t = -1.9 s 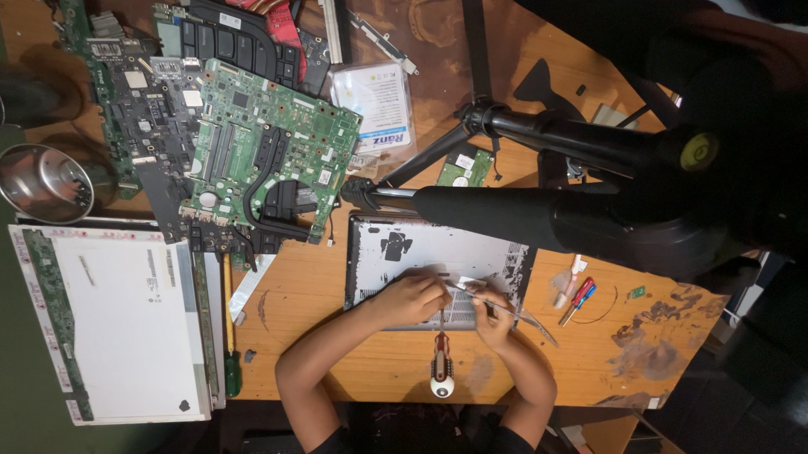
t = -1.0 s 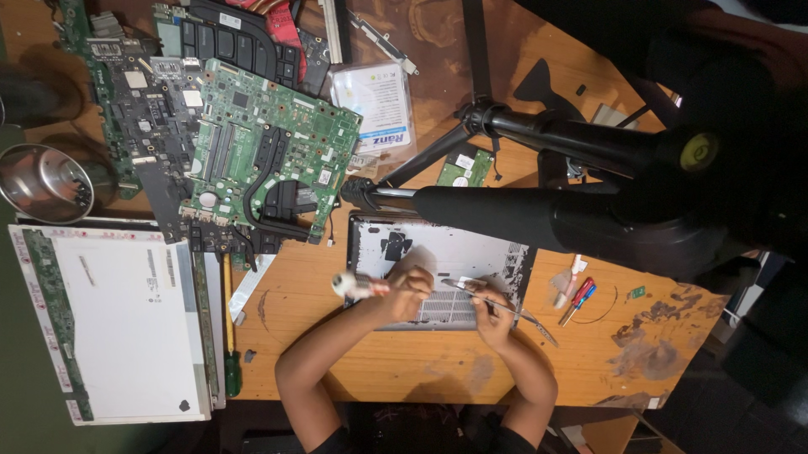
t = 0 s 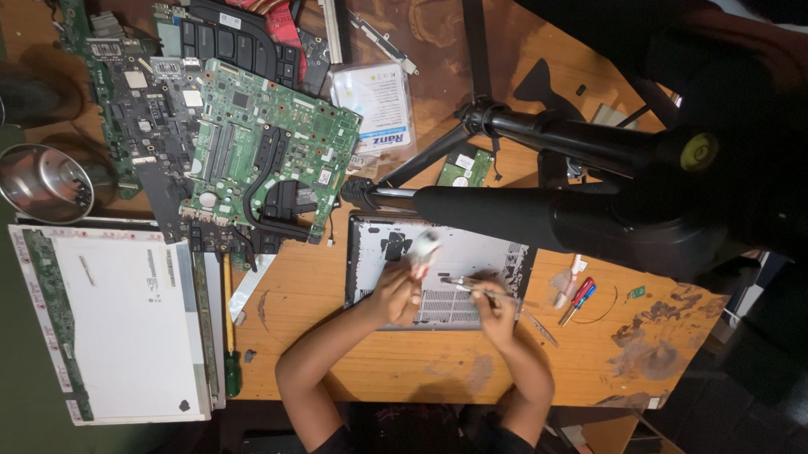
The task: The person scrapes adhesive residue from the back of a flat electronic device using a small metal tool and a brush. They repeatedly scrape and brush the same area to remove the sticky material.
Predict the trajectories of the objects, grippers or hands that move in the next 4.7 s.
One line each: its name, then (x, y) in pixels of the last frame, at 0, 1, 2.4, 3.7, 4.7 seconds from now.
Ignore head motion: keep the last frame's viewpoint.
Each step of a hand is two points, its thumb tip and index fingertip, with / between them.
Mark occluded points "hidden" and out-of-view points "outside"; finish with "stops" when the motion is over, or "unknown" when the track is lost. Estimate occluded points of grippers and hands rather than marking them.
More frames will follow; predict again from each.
screwdriver with stars-and-stripes handle: (419, 262) (333, 330) (329, 307) stops
thin metal scraper: (485, 291) (489, 292) (492, 280) (490, 275) (484, 298)
left hand: (416, 289)/(417, 294) (321, 368)/(316, 374) (339, 369)/(313, 378) (435, 288)/(436, 279) (431, 287)/(435, 276)

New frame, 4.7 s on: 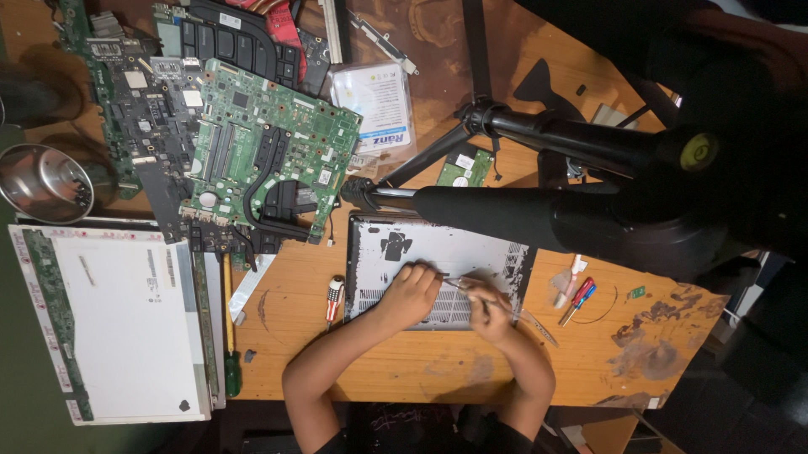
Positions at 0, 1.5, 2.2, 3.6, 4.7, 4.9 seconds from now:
thin metal scraper: (484, 298) (484, 285) (488, 281) (493, 278) (499, 286) (497, 294)
right hand: (472, 298)/(466, 293) (474, 287)/(470, 288) (475, 285)/(471, 289) (475, 280)/(471, 283) (484, 286)/(478, 287) (485, 293)/(479, 294)

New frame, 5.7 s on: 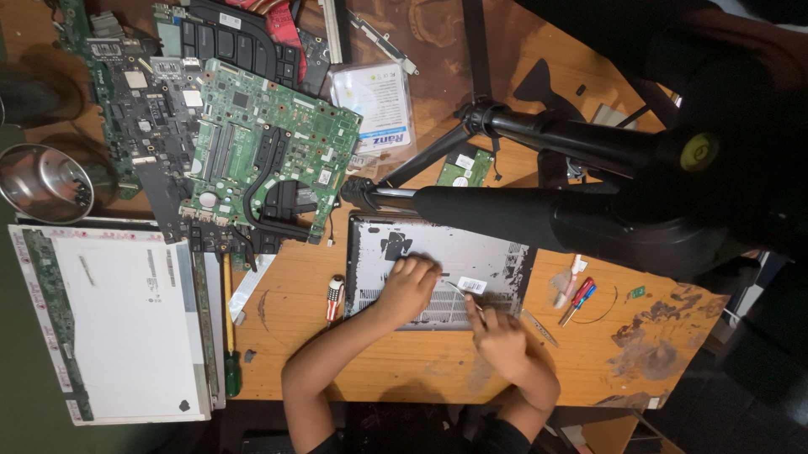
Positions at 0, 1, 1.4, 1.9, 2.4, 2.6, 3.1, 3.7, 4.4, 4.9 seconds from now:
right hand: (487, 314)/(473, 297) (478, 296)/(465, 287) (478, 300)/(466, 288) (478, 307)/(467, 292) (485, 303)/(469, 294) (486, 301)/(467, 292) (483, 304)/(469, 295) (481, 299)/(468, 286) (479, 300)/(466, 286) (485, 303)/(467, 289)

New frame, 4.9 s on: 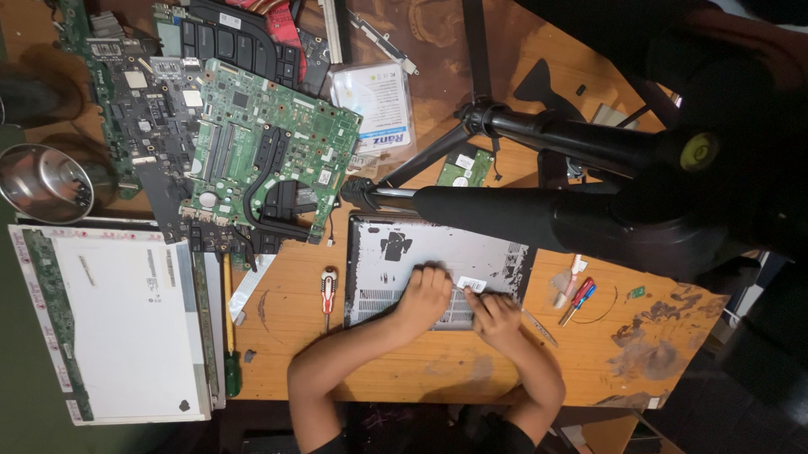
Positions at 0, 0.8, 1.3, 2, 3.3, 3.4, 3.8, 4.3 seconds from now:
screwdriver with stars-and-stripes handle: (327, 300) (327, 300) (327, 300) (327, 300) (337, 294) (336, 300) (364, 381) (397, 342)
left hand: (442, 289)/(441, 273) (436, 287)/(437, 279) (440, 287)/(439, 277) (456, 283)/(446, 282) (340, 317)/(334, 298) (338, 323)/(336, 305) (382, 357)/(404, 354) (416, 320)/(419, 322)

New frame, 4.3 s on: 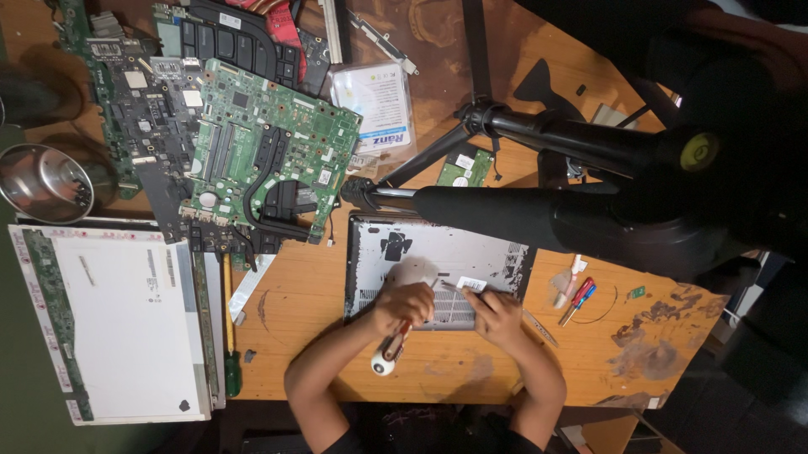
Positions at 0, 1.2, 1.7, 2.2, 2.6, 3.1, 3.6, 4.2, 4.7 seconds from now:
screwdriver with stars-and-stripes handle: (396, 342) (409, 334) (407, 332) (407, 333) (428, 344) (440, 349) (447, 361) (436, 371) (440, 319)
left hand: (415, 320)/(419, 322) (425, 320)/(425, 320) (425, 319)/(427, 318) (427, 320)/(427, 318) (442, 322)/(442, 322) (449, 322)/(453, 322) (454, 329)/(448, 328) (453, 345)/(440, 333) (428, 303)/(426, 302)

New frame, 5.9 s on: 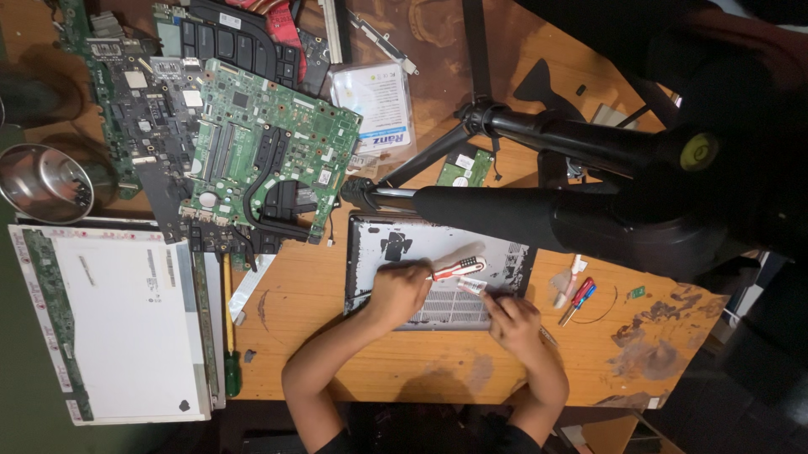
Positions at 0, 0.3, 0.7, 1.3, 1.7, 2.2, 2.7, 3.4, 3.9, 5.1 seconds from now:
screwdriver with stars-and-stripes handle: (442, 274) (444, 270) (444, 270) (445, 270) (445, 270) (445, 270) (445, 270) (445, 270) (444, 273) (463, 334)
thin metal scraper: (491, 301) (475, 299) (468, 301) (465, 308) (471, 304) (460, 303) (463, 301) (473, 301) (477, 311) (498, 318)
left hand: (426, 274)/(427, 270) (425, 273)/(428, 262) (423, 274)/(431, 253) (421, 275)/(431, 252) (421, 275)/(432, 253) (421, 275)/(431, 254) (423, 275)/(431, 256) (424, 275)/(429, 258) (429, 274)/(430, 260) (463, 309)/(469, 319)
right hand: (498, 304)/(481, 295) (482, 303)/(472, 292) (478, 302)/(472, 289) (469, 305)/(475, 306) (481, 307)/(471, 292) (465, 309)/(468, 300) (471, 308)/(470, 298) (479, 305)/(471, 296) (490, 314)/(479, 301) (496, 315)/(494, 305)

